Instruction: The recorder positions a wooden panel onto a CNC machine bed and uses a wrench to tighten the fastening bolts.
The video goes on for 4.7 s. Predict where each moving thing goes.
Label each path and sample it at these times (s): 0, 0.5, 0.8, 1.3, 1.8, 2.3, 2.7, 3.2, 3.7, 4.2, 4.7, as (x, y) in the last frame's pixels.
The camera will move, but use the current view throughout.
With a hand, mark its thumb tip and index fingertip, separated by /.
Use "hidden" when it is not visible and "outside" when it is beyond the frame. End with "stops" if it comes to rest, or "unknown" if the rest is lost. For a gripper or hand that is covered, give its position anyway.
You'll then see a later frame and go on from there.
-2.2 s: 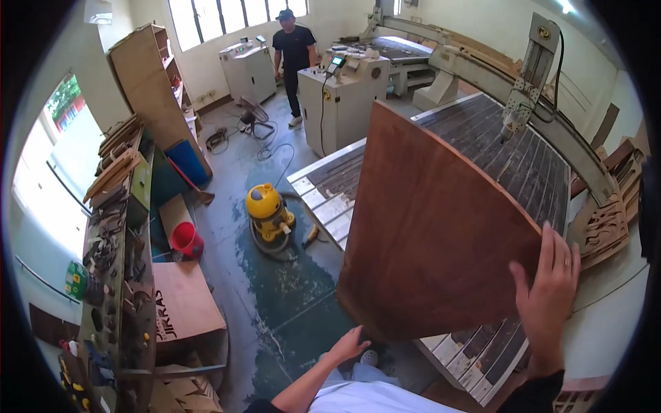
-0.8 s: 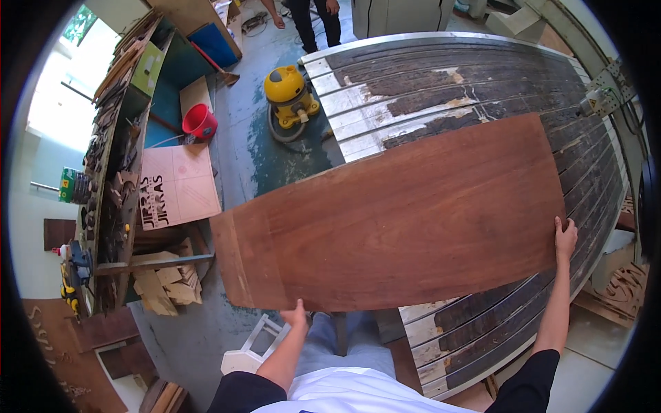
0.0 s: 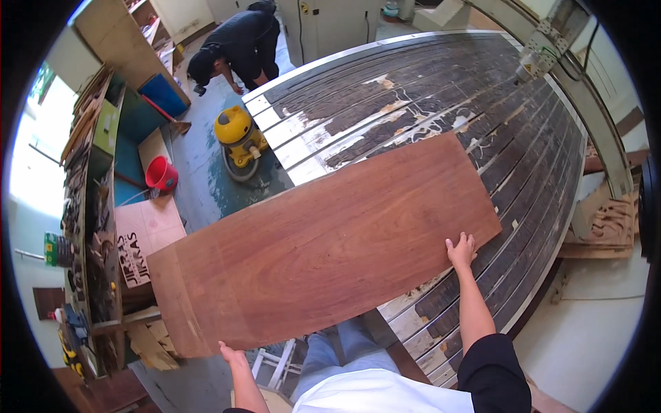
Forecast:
reddish-brown wooden panel: (336, 248) (345, 224) (342, 229) (329, 240) (376, 211) (413, 187) (419, 182) (428, 177) (461, 150) (473, 137) (472, 135)
left hand: (217, 341)/(224, 332) (301, 328)/(302, 327) (228, 332)/(223, 331) (238, 297)/(235, 302) (301, 310)/(301, 294) (259, 266)/(263, 251) (263, 246)/(279, 238) (276, 236)/(293, 229) (327, 202)/(344, 196) (351, 167)/(371, 160) (342, 155)/(354, 137)
right hand: (448, 242)/(464, 233) (393, 262)/(405, 246) (364, 293)/(375, 276) (350, 338)/(358, 328) (325, 341)/(335, 331) (315, 321)/(337, 302) (312, 317)/(333, 303) (322, 305)/(343, 295) (373, 273)/(394, 260) (400, 234)/(419, 221) (399, 227)/(426, 231)

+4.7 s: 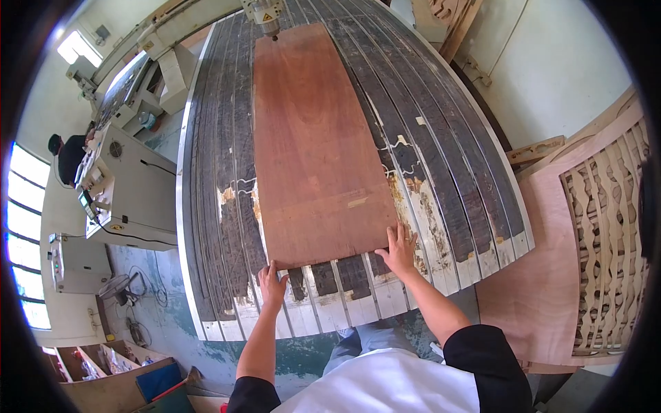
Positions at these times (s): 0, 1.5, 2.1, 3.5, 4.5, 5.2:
reddish-brown wooden panel: (312, 134) (290, 136) (304, 170) (274, 127) (282, 129) (279, 122)
left hand: (286, 278)/(271, 260) (264, 255)/(245, 251) (306, 320)/(288, 320) (272, 262)/(252, 243) (274, 257)/(251, 241) (274, 254)/(251, 238)
right hand: (377, 252)/(390, 228) (355, 234)/(378, 232) (394, 276)/(415, 265) (372, 237)/(381, 204) (373, 227)/(379, 201) (374, 226)/(382, 205)

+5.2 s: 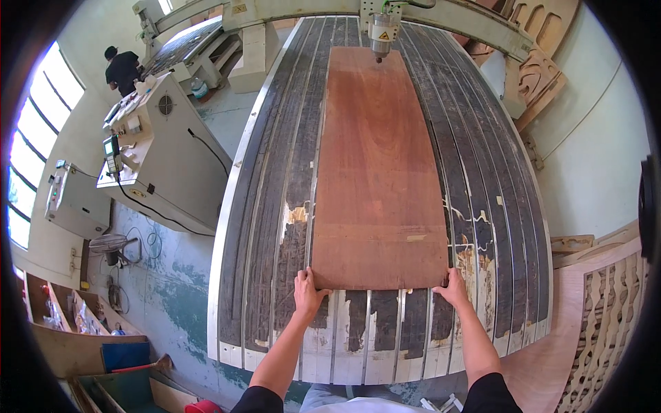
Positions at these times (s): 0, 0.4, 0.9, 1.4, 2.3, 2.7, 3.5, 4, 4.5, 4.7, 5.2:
reddish-brown wooden panel: (377, 155) (377, 152) (373, 157) (379, 162) (377, 172) (381, 167) (396, 188) (393, 186) (389, 183) (388, 181) (383, 172)
left hand: (328, 292)/(308, 268) (331, 285)/(311, 261) (331, 287)/(311, 264) (329, 283)/(311, 261) (323, 312)/(306, 289) (326, 303)/(309, 280) (316, 302)/(297, 278) (319, 302)/(298, 279) (319, 302)/(301, 277) (320, 300)/(301, 275) (328, 290)/(307, 270)
right hand: (435, 288)/(448, 271) (436, 283)/(449, 262) (435, 284)/(447, 266) (433, 268)/(450, 262) (431, 312)/(446, 293) (434, 301)/(448, 282) (428, 301)/(448, 283) (429, 301)/(449, 282) (431, 284)/(445, 284) (432, 279)/(447, 280) (436, 283)/(448, 283)

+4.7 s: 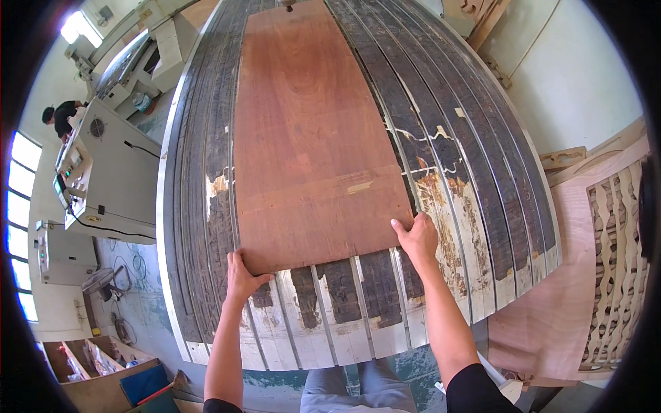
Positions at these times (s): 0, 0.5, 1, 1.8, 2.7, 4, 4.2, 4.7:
reddish-brown wooden panel: (307, 119) (295, 107) (280, 109) (274, 107) (266, 115) (263, 130) (261, 135) (263, 137)
left hand: (268, 275)/(242, 251) (275, 262)/(248, 245) (276, 262)/(249, 246) (269, 251)/(240, 252) (262, 264)/(234, 262) (252, 254)/(231, 254) (244, 259)/(232, 261) (241, 263)/(227, 265)
right hand: (395, 223)/(417, 221) (404, 227)/(419, 225) (404, 228)/(417, 210) (387, 209)/(405, 195) (379, 220)/(396, 204) (377, 209)/(396, 193) (382, 211)/(397, 195) (389, 225)/(408, 223)

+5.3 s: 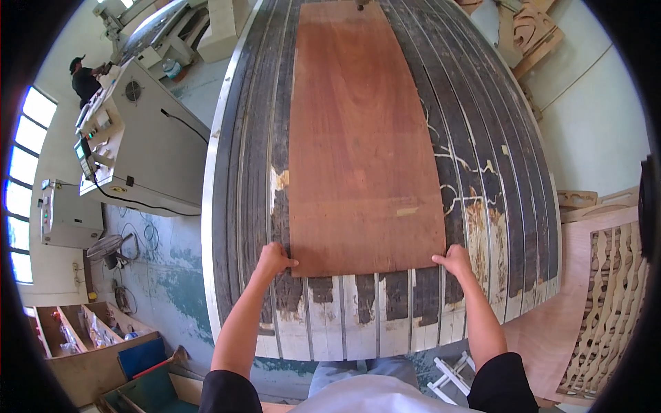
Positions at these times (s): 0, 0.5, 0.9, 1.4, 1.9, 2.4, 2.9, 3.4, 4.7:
reddish-brown wooden panel: (356, 124) (358, 115) (351, 112) (354, 115) (353, 168) stops
left hand: (296, 263)/(283, 262) (298, 262)/(288, 259) (302, 260)/(293, 258) (303, 262)/(294, 263) (315, 325)/(308, 312) outside outside outside (326, 384)/(321, 377)
right hand: (434, 259)/(448, 260) (435, 256)/(448, 255) (435, 255)/(449, 254) (436, 253)/(449, 253) (370, 311)/(368, 289) (330, 348)/(317, 336) (333, 371)/(325, 366) outside (329, 376)/(328, 371)

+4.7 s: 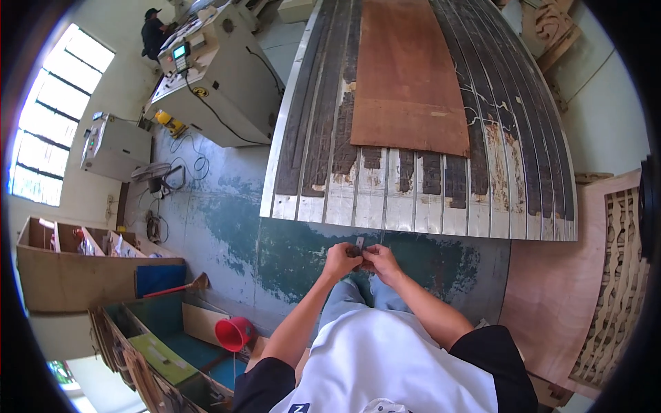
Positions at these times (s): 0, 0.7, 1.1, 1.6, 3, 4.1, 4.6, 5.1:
small metal hold-down clamp with bolt: (357, 247) (387, 246) (386, 245) (391, 187) (385, 163) hidden hidden (387, 165)
left hand: (361, 257)/(356, 253) (381, 246)/(380, 239) (377, 244)/(380, 237) (382, 194)/(383, 188) (384, 168)/(383, 167) (386, 168)/(386, 165) stops
right hand: (364, 251)/(364, 250) (385, 245)/(388, 243) (384, 245)/(385, 242) (390, 242)/(390, 242) (388, 163)/(389, 164) (390, 166)/(391, 164) (390, 166)/(391, 165) (396, 152)/(403, 147)

